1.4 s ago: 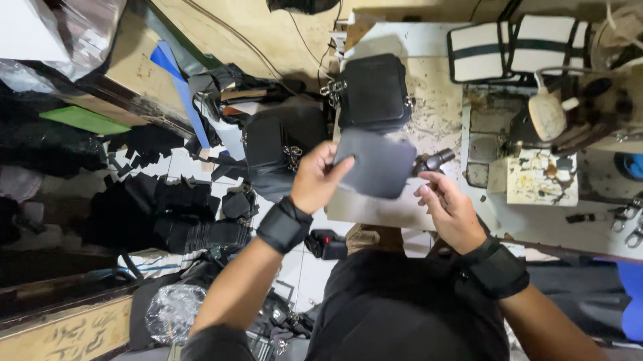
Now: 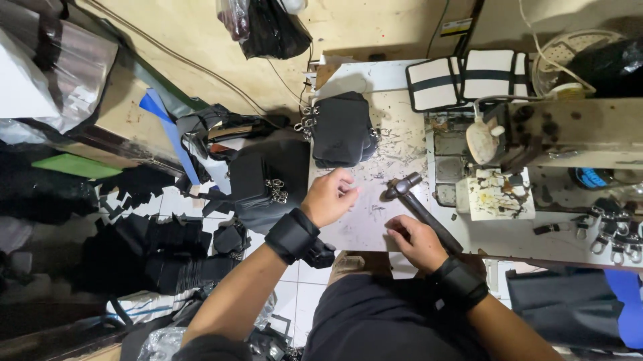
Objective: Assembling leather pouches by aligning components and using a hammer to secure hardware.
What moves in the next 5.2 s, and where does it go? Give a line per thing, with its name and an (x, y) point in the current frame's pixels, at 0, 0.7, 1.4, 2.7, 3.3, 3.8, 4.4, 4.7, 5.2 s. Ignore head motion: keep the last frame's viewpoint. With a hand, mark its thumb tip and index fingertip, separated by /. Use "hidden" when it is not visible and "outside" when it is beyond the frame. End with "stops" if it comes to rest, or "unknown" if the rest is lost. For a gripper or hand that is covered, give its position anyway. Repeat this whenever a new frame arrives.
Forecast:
white panel with black trim and strap: (488, 75) (488, 75) (477, 93) (363, 242) (362, 243) (357, 239) (355, 236) stops
metal clasp with black leather tab: (550, 229) (550, 229) (550, 229) (482, 247) (401, 228) (386, 223) stops
left hand: (360, 191)/(352, 184) (457, 127)/(461, 101) (473, 106)/(477, 93) (364, 282)/(369, 248) (363, 244)/(368, 225) (360, 236)/(364, 227) (357, 233)/(364, 225) stops
right hand: (389, 232)/(387, 224) (422, 248)/(423, 231) (424, 248)/(421, 229) (477, 249)/(480, 240) (401, 228)/(397, 225) (387, 225)/(388, 219) stops

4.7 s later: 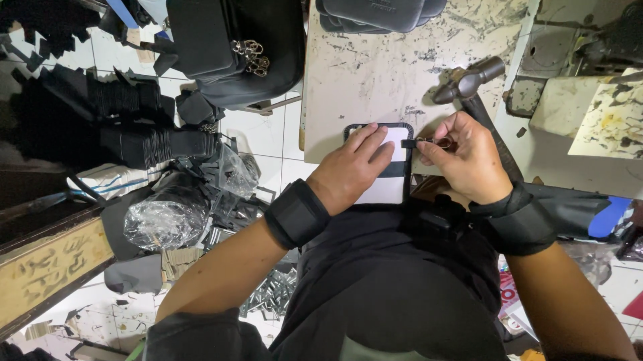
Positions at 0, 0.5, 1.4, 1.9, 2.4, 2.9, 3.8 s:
white panel with black trim and strap: (379, 165) (378, 164) (376, 165) (375, 165) (381, 167) (397, 185) (393, 205)
metal clasp with black leather tab: (422, 143) (422, 143) (424, 141) (424, 141) (424, 143) (430, 156) (433, 161)
left hand: (379, 154)/(393, 145) (378, 154)/(393, 145) (376, 161)/(404, 146) (375, 164)/(405, 144) (377, 158)/(390, 134) (384, 164)/(386, 145) (383, 160)/(381, 163)
right hand: (419, 143)/(435, 136) (418, 143)/(433, 134) (420, 144)/(433, 130) (418, 148)/(422, 135) (421, 149)/(421, 137) (427, 163)/(425, 150) (434, 168)/(424, 160)

